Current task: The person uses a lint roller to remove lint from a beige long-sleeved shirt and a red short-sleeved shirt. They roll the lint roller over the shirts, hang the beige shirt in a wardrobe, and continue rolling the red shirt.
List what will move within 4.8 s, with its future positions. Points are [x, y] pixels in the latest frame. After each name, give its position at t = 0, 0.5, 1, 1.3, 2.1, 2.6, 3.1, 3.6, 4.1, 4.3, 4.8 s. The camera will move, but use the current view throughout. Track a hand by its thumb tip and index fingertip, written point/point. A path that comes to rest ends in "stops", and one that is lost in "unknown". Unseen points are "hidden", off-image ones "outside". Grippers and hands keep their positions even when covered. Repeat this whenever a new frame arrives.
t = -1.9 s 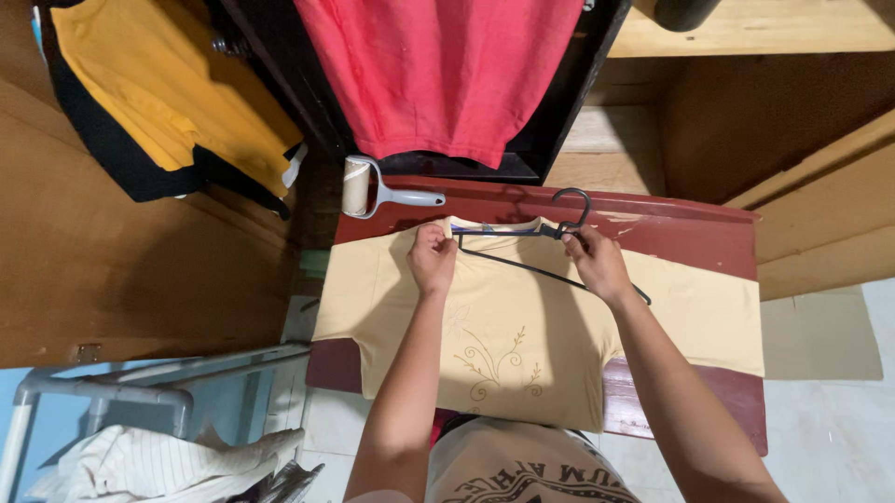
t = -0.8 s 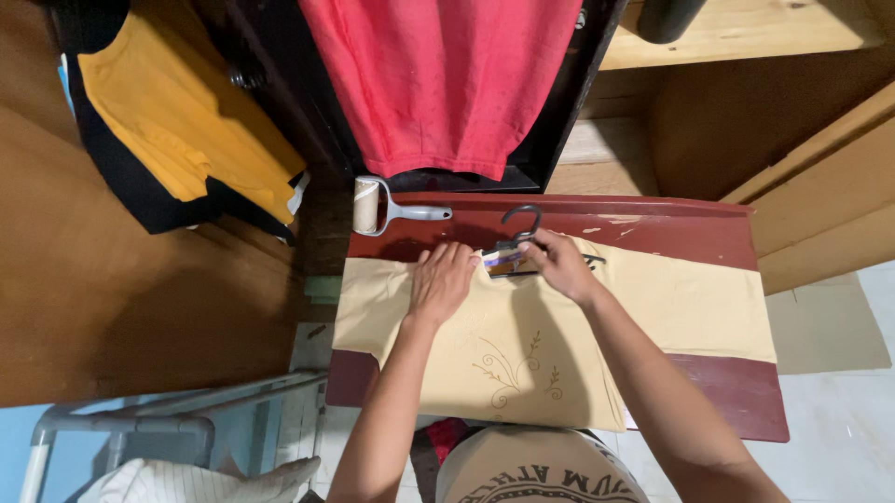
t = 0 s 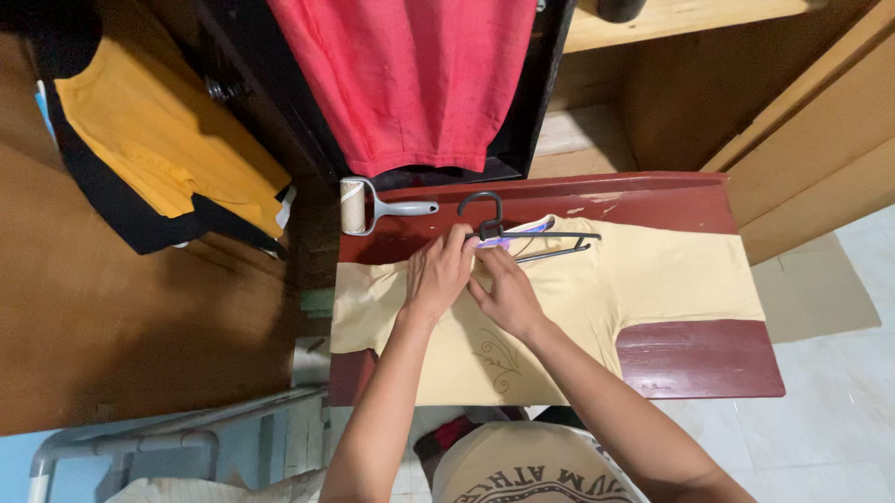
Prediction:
beige long-sleeved shirt: [503, 324] [535, 396] outside outside outside outside outside outside outside outside [176, 469]
black plastic hanger: [492, 235] [498, 293] [529, 413] [526, 437] [460, 464] [443, 418] [391, 480] [335, 500] [313, 456] [278, 432] [208, 340]
left hand: [475, 241]/[465, 235] [480, 298]/[471, 291] [508, 425]/[497, 421] [515, 456]/[501, 453] [443, 495]/[431, 477] outside outside outside [270, 481]/[261, 467] [257, 463]/[236, 437] [225, 443]/[218, 418]
right hand: [470, 283]/[474, 258] [567, 349]/[562, 333] [654, 407]/[650, 401] [682, 434]/[679, 412] [542, 456]/[538, 433] [520, 430]/[513, 418] [474, 471]/[469, 457] [494, 492]/[491, 448] outside outside [260, 424]/[255, 397]

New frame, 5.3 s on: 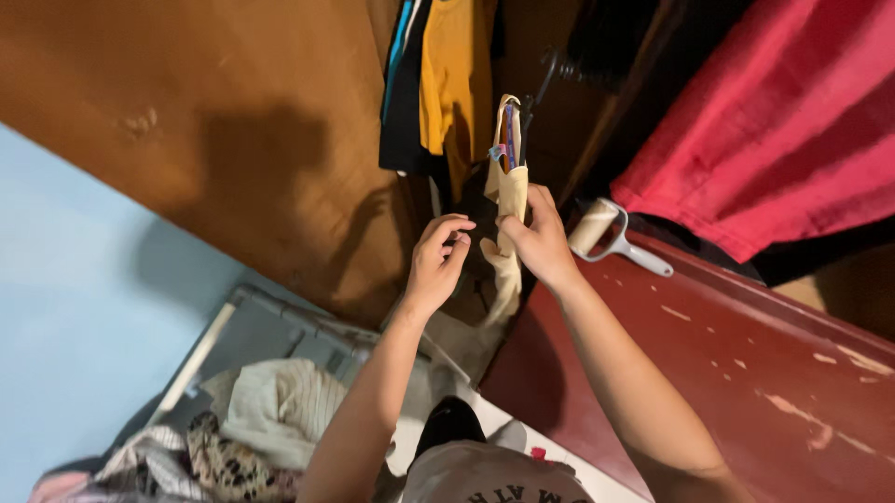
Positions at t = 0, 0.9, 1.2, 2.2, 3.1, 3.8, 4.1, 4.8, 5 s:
beige long-sleeved shirt: [509, 210] [485, 173] [478, 196] [487, 176] [443, 124] stops
black plastic hanger: [523, 126] [478, 17] [468, 40] [474, 8] hidden hidden hidden hidden hidden
red short-sleeved shirt with dots and bears: outside outside outside outside outside outside outside [219, 497] [236, 497]
left hand: [466, 239]/[470, 226] [454, 105]/[450, 82] [450, 121]/[448, 105] [429, 156]/[427, 152] [370, 244]/[371, 239] [188, 443]/[185, 432] outside outside outside
right hand: [506, 221]/[507, 193] [468, 67]/[474, 49] [454, 87]/[461, 77] [442, 197]/[447, 183] [395, 242]/[393, 223] [238, 398]/[232, 383] [173, 488]/[163, 468] outside outside

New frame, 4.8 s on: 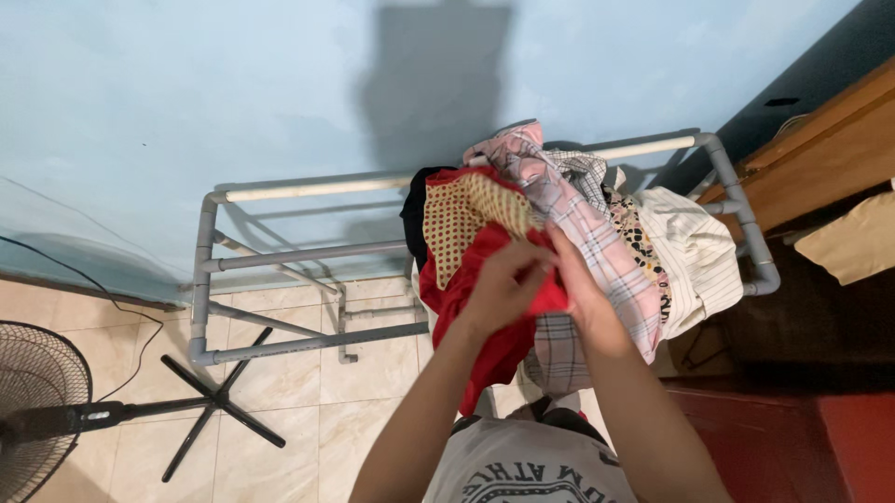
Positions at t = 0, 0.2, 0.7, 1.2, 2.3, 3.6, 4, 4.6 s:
red short-sleeved shirt with dots and bears: [482, 265] [489, 277] [558, 335] [699, 413] outside outside outside outside
left hand: [541, 269]/[549, 258] [540, 296]/[546, 279] [527, 303]/[532, 275] [777, 431]/[798, 410] outside outside outside outside
right hand: [545, 232]/[524, 220] [544, 263]/[533, 227] [648, 324]/[624, 270] [834, 465]/[870, 430] outside outside outside outside

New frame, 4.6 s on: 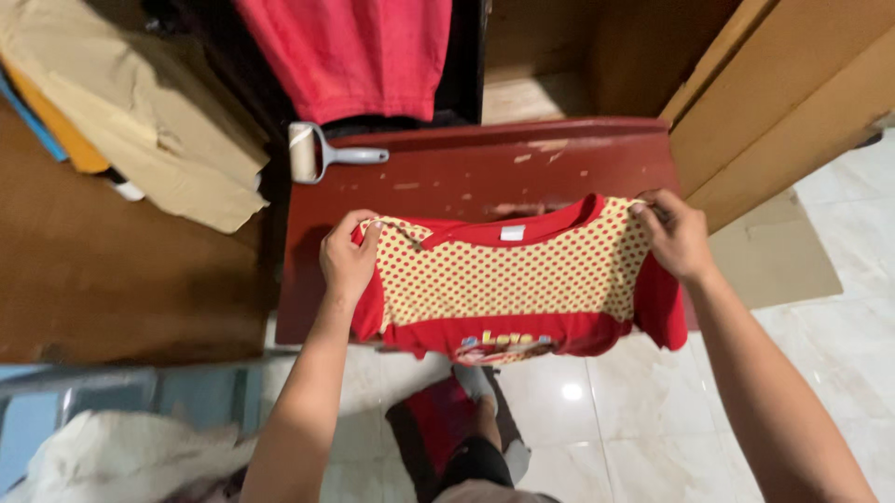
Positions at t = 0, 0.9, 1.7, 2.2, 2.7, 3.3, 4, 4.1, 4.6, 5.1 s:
red short-sleeved shirt with dots and bears: [510, 291] [498, 276] [467, 287] [480, 283] stops
left hand: [378, 223]/[372, 217] [500, 195]/[504, 175] [572, 205]/[570, 179] [613, 221]/[609, 198] [699, 262]/[689, 241] [715, 298]/[713, 286] [613, 211]/[612, 186] [608, 206]/[612, 178] [609, 192]/[610, 165] [594, 228]/[591, 215]
right hand: [637, 207]/[639, 205] [591, 159]/[605, 151] [661, 205]/[660, 202] [719, 227]/[706, 213] [721, 210]/[717, 207] [727, 245]/[719, 238] [692, 230]/[699, 209] [646, 226]/[650, 195] [669, 198]/[680, 170] [694, 247]/[701, 217]

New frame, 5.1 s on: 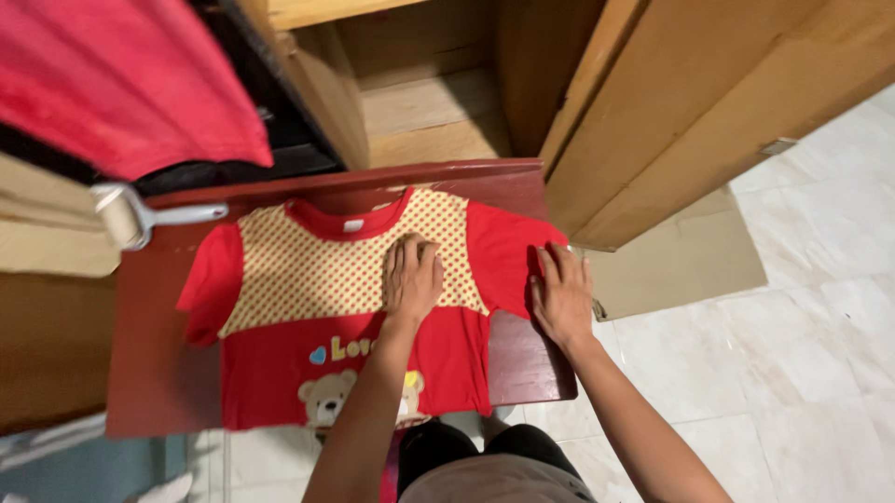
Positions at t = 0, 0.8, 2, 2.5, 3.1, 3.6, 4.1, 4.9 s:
red short-sleeved shirt with dots and bears: [355, 314] [361, 297] [364, 306] [372, 291] [373, 300] [373, 300] [373, 300] [348, 289]
left hand: [436, 260]/[433, 246] [380, 367]/[380, 338] [236, 405]/[221, 413] [242, 382]/[251, 399] [316, 375]/[303, 351] [279, 349]/[255, 321] [307, 257]/[294, 224] [209, 228]/[202, 211]
right hand: [533, 278]/[542, 245] [483, 326]/[491, 316] [459, 378]/[483, 378] [499, 344]/[504, 351] [415, 364]/[420, 333] [429, 334]/[441, 298] [387, 250]/[399, 218] [273, 235]/[272, 206]

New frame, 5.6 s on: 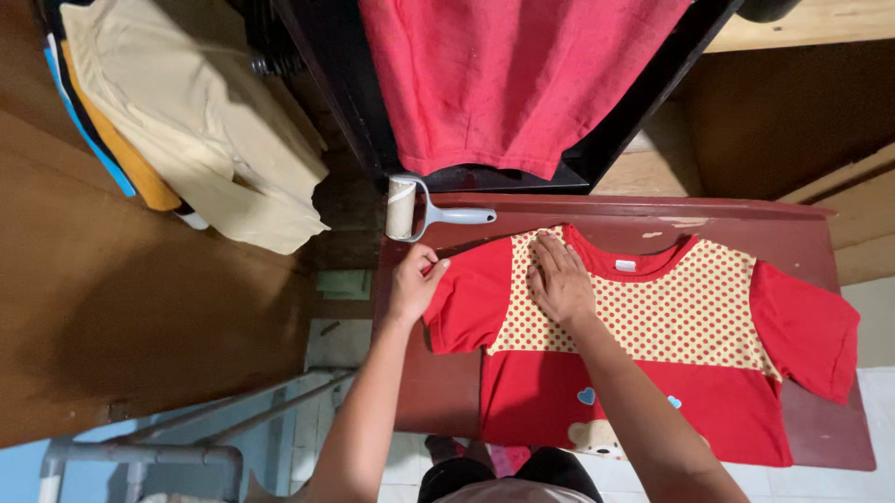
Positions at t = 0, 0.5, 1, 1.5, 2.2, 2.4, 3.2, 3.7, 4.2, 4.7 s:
left hand: [444, 262]/[431, 262] [419, 258]/[410, 255] [446, 329]/[430, 331] [434, 319]/[428, 306] [492, 313]/[485, 277] [494, 319]/[486, 279] [518, 275]/[511, 239] [542, 300]/[536, 264] [575, 336]/[568, 299] [606, 401]/[615, 361]
right hand: [532, 268]/[535, 240] [531, 274]/[531, 241] [467, 298]/[460, 268] [457, 295]/[452, 265] [500, 322]/[499, 288] [552, 313]/[564, 278] [570, 241]/[582, 237] [550, 308]/[554, 270] [664, 343]/[679, 309] [703, 412]/[727, 380]

